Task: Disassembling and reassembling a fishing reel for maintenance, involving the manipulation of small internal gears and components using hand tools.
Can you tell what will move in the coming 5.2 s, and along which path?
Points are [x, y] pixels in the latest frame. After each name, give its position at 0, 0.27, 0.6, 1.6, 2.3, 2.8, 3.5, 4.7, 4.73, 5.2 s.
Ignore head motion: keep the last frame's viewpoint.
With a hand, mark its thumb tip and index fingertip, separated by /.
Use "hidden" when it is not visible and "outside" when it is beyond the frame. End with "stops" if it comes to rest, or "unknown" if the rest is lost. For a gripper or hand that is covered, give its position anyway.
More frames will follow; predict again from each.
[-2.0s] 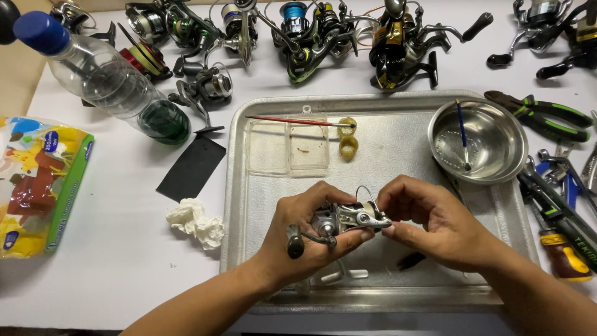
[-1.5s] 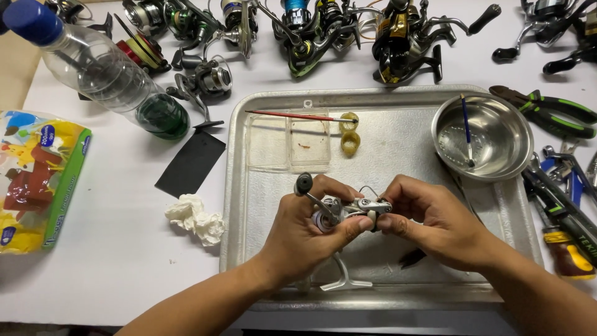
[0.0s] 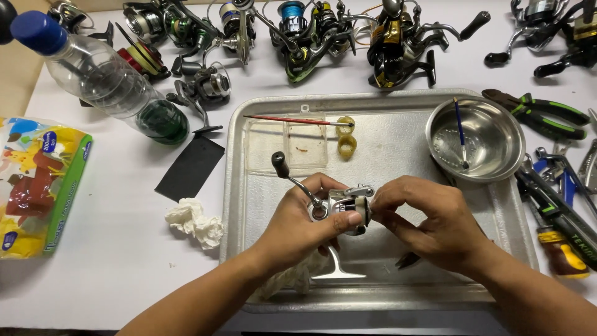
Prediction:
left hand: [358, 217]/[347, 200] [352, 206]/[344, 197] [347, 200]/[343, 199] [348, 197]/[342, 204] [343, 192]/[342, 203] [357, 218]/[346, 196] [358, 227]/[345, 195] [360, 237]/[351, 202] [358, 235]/[350, 200] [356, 228]/[351, 193]
right hand: [375, 215]/[376, 213] [379, 217]/[380, 217] [381, 219]/[377, 210] [377, 211]/[376, 205] [378, 209]/[377, 204] [382, 206]/[379, 207] [380, 203]/[379, 210] [375, 218]/[382, 223] [374, 218]/[380, 221] [377, 203]/[376, 213]

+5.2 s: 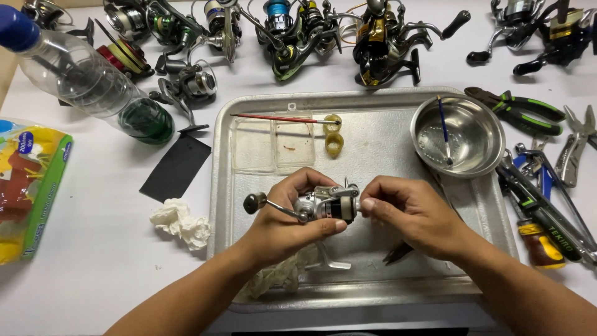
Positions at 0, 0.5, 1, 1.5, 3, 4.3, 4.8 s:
left hand: [343, 225]/[338, 190] [345, 224]/[340, 195] [346, 215]/[338, 188] [343, 213]/[337, 193] [350, 229]/[342, 193] [348, 226]/[342, 196] [354, 232]/[351, 202]
right hand: [365, 200]/[363, 210] [361, 212]/[360, 212] [367, 202]/[362, 203] [362, 208]/[358, 208] [366, 198]/[369, 228] [360, 205]/[359, 212] [364, 217]/[372, 235]

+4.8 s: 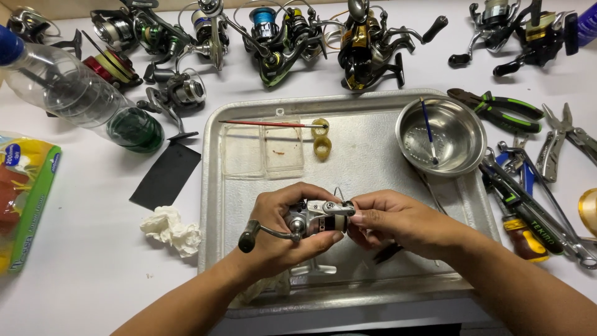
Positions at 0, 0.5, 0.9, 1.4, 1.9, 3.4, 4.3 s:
left hand: [340, 234]/[336, 204] [333, 227]/[328, 203] [334, 224]/[328, 201] [335, 224]/[329, 196] [331, 215]/[328, 197] [333, 227]/[328, 200] [337, 226]/[331, 201]
right hand: [351, 219]/[359, 236] [346, 212]/[341, 213] [350, 208]/[342, 220] [351, 200]/[351, 212] [349, 211]/[343, 214] [347, 213]/[347, 218] [346, 223]/[353, 223]

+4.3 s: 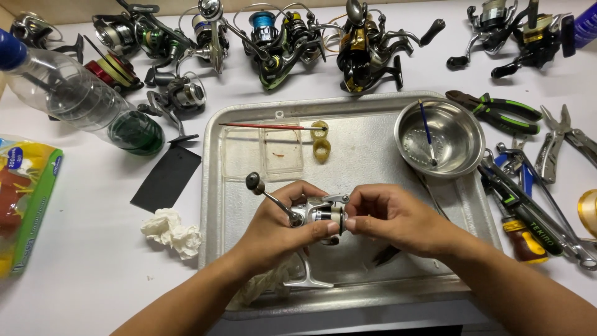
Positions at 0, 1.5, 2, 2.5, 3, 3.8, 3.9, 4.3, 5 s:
right hand: [346, 225]/[352, 225] [350, 212]/[348, 226] [345, 213]/[345, 215] [349, 228]/[351, 225] [344, 223]/[346, 218] [348, 240]/[351, 240] [351, 236]/[353, 238] [344, 215]/[353, 218] [351, 222]/[354, 220]

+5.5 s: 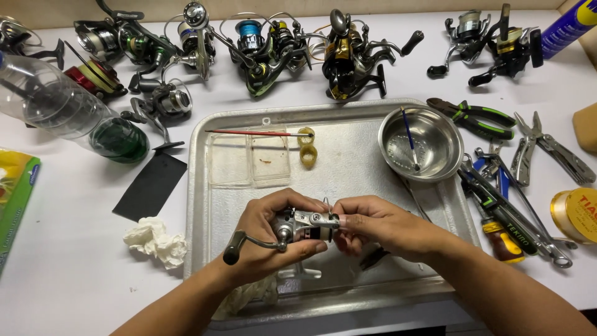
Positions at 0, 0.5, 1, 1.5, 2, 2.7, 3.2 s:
left hand: [326, 246]/[320, 215] [319, 232]/[310, 212] [311, 214]/[309, 208] [320, 236]/[310, 205] [323, 243]/[316, 210] [322, 239]/[313, 210] [324, 247]/[320, 213]

